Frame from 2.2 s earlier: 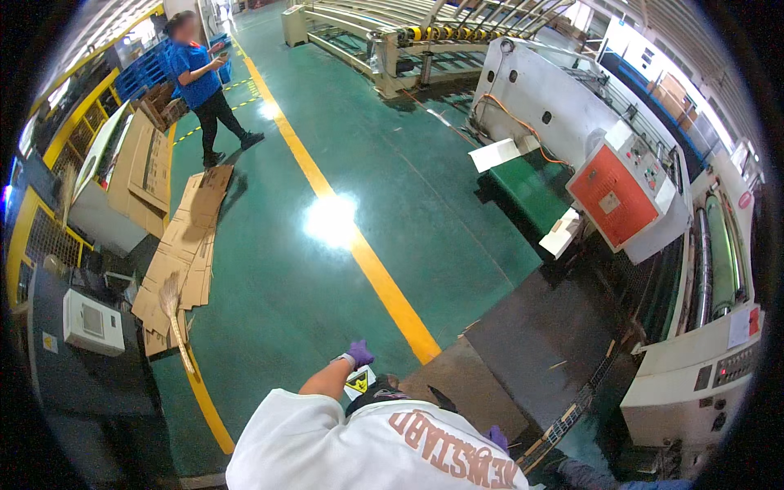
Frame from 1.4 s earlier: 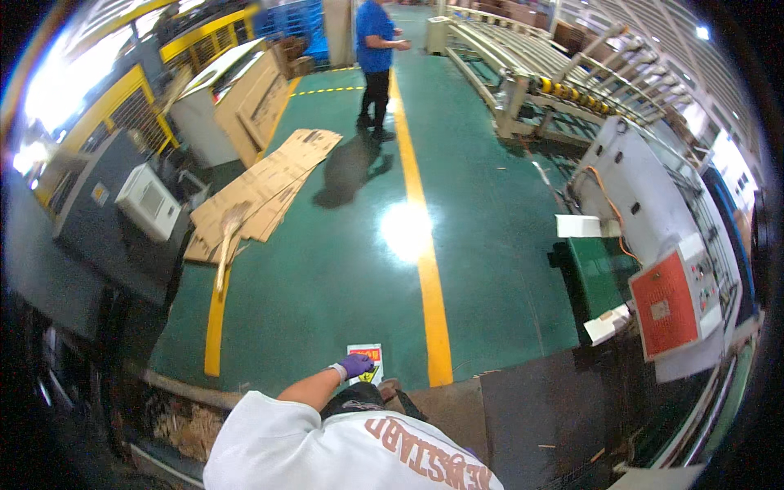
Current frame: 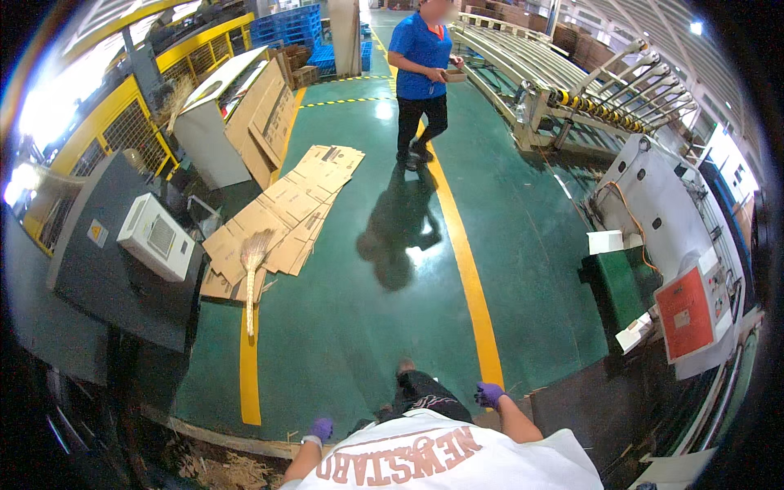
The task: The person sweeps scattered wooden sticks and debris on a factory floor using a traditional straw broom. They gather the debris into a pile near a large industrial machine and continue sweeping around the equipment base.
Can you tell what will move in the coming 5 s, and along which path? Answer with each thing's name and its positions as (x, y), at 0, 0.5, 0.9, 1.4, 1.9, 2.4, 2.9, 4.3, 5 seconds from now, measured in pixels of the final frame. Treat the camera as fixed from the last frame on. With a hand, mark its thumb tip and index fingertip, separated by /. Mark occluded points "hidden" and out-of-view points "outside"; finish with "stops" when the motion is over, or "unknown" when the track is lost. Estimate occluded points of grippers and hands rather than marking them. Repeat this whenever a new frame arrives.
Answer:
left hand: (334, 428)/(331, 428) (296, 384)/(295, 387) (308, 343)/(311, 338) (276, 323)/(276, 321) (309, 291)/(307, 295) (299, 316)/(294, 318) (306, 316)/(304, 322) (262, 296)/(259, 301) (271, 316)/(257, 316)
right hand: (475, 389)/(476, 393) (416, 332)/(418, 333) (418, 316)/(421, 327) (410, 357)/(407, 368) (402, 373)/(399, 374) (434, 339)/(430, 350) (423, 330)/(419, 343) (354, 285)/(358, 285) (341, 327)/(357, 317)

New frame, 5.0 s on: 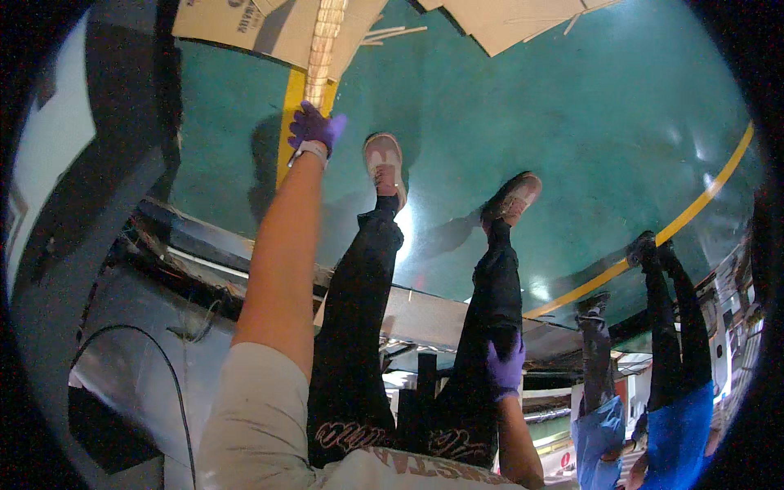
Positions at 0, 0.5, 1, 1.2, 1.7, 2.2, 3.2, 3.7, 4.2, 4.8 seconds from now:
straw broom: (327, 37) (327, 37) (327, 37) (327, 37) (327, 37) (327, 37) (327, 37) (327, 37) (497, 287) (382, 218)
small cluster of thin sticks: (392, 34) (392, 34) (392, 34) (390, 59) (382, 164) (381, 218) (378, 427) (378, 427) (349, 362) (298, 384)
left hand: (342, 118)/(304, 101) (366, 150)/(350, 143) (487, 296)/(499, 282) (459, 303)/(466, 289) (447, 331)/(446, 319) (407, 319)/(407, 310) (405, 332)/(409, 330) (408, 337)/(411, 335) (407, 332)/(401, 322) (389, 337)/(386, 331)
right hand: (488, 345)/(519, 328) (481, 328)/(507, 298) (505, 345)/(527, 321) (522, 342)/(547, 315) (535, 369)/(568, 336) (551, 382)/(581, 349) (596, 356)/(619, 321) (594, 386)/(613, 359) (502, 374)/(512, 352) (411, 345)/(427, 318)

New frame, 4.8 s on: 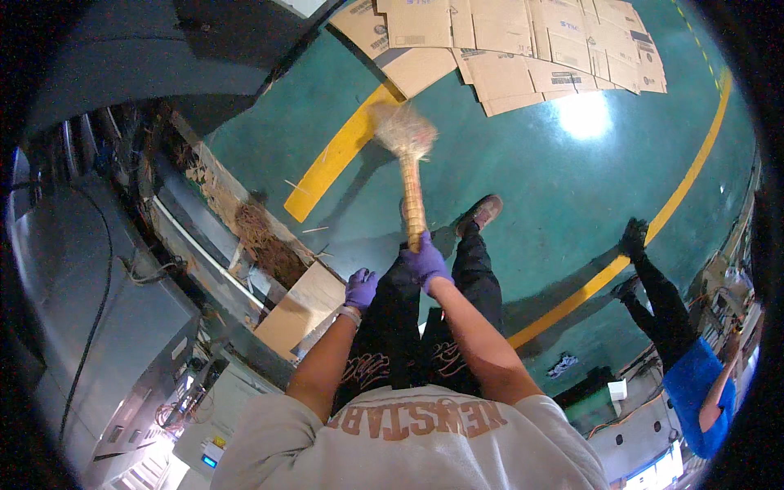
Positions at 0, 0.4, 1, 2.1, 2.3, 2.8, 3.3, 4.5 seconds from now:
straw broom: (410, 174) (397, 191) (519, 279) (564, 324) (615, 339) (648, 352) (669, 338) (671, 371)
left hand: (376, 276)/(373, 272) (352, 249)/(349, 245) (417, 150)/(411, 148) (693, 301)/(688, 296) (681, 263)/(679, 254) (710, 321)/(708, 306) (712, 312)/(711, 303) (709, 348)/(709, 345)
right hand: (414, 246)/(430, 229) (447, 270)/(449, 267) (483, 334)/(485, 333) (583, 359)/(574, 360) (628, 374)/(619, 376) (662, 377)/(657, 376) (681, 367)/(677, 368) (684, 388)/(681, 387)

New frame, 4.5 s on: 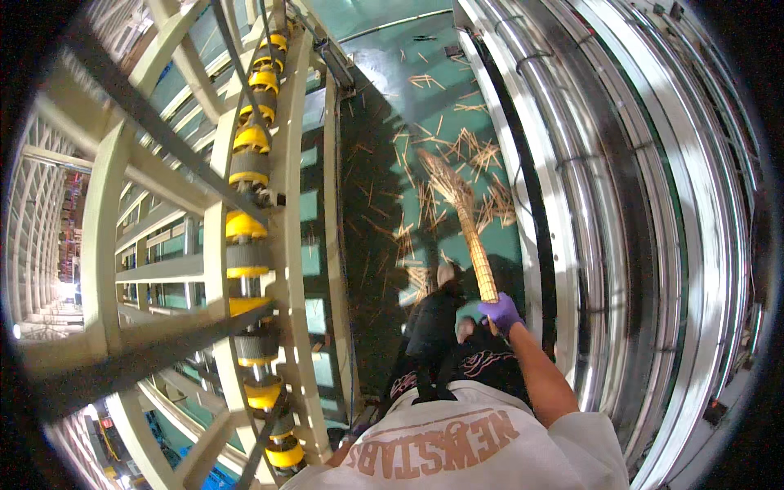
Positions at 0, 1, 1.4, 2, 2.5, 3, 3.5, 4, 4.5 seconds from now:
straw broom: (467, 220) (418, 40) (424, 103) (386, 62) (389, 114) (377, 138) (380, 127) (365, 53) (373, 60)
large scatter of thin sticks: (456, 202) (456, 202) (436, 181) (402, 141) (388, 144) (395, 172) (380, 144) stops
left hand: (379, 396)/(377, 391) (399, 249)/(398, 251) (413, 141)/(413, 145) (423, 159)/(423, 169) (417, 187)/(420, 194) (425, 183)/(427, 190) (416, 184)/(417, 191) (415, 183)/(416, 189) (420, 182)/(420, 184)
right hand: (485, 304)/(493, 302) (428, 63)/(436, 62) (464, 115)/(463, 106) (405, 77)/(405, 71) (438, 102)/(427, 100) (413, 144)/(406, 138) (449, 107)/(451, 105) (418, 63)/(421, 54) (452, 49)/(446, 37)

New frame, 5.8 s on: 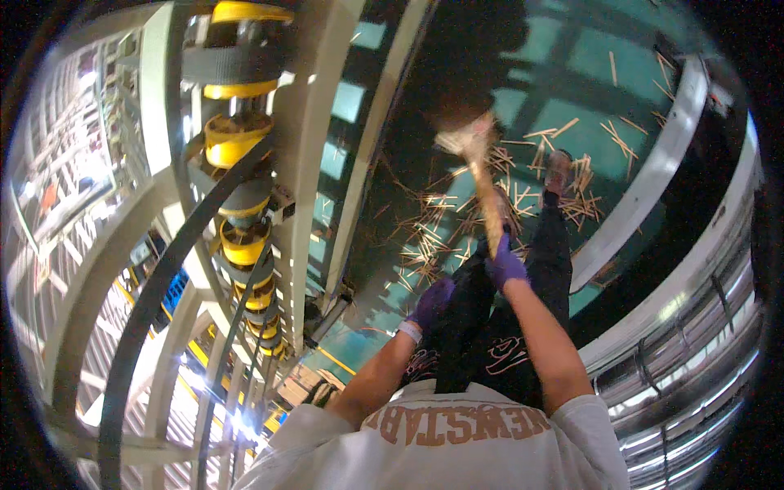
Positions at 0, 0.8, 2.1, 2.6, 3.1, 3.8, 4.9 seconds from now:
straw broom: (479, 171) (657, 77) (687, 53) (696, 69) (684, 66) (643, 94) (623, 85)
large scatter of thin sticks: (478, 208) (621, 208) stops
left hand: (451, 291)/(452, 284) (498, 190)/(499, 189) (581, 29)/(572, 33) (657, 33)/(647, 29) unknown
right hand: (490, 254)/(507, 232) (631, 144)/(623, 152) (675, 93)/(659, 93) (684, 96)/(667, 95) (660, 55)/(636, 50) (585, 30)/(562, 32) (564, 62)/(556, 63)

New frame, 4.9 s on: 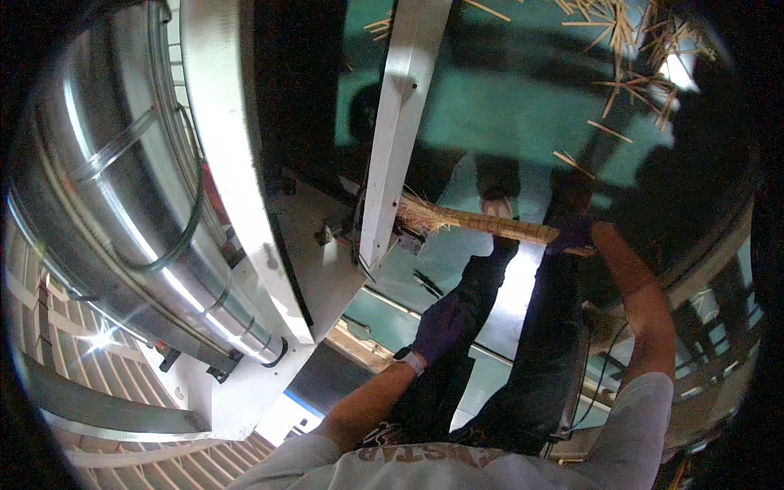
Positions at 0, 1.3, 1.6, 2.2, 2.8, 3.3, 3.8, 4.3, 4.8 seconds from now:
straw broom: (472, 220) (507, 110) (607, 110) (366, 164) (310, 123) (308, 56) outside (591, 83) (491, 169)
large scatter of thin sticks: (631, 43) (576, 3) (596, 27) stops
left hand: (461, 311)/(458, 296) (467, 322)/(462, 308) (463, 314)/(455, 298) (433, 304)/(423, 281) (411, 290)/(402, 262) (413, 283)/(410, 258) (414, 285)/(408, 269) (430, 283)/(415, 265) (440, 294)/(424, 277)
right hand: (552, 253)/(557, 237) (586, 230)/(587, 218) (592, 345)/(596, 332) (422, 274)/(438, 265) (324, 158)/(338, 159) (335, 149)/(351, 140) (376, 125)/(391, 113) (524, 390)/(553, 343) (570, 280)/(569, 284)

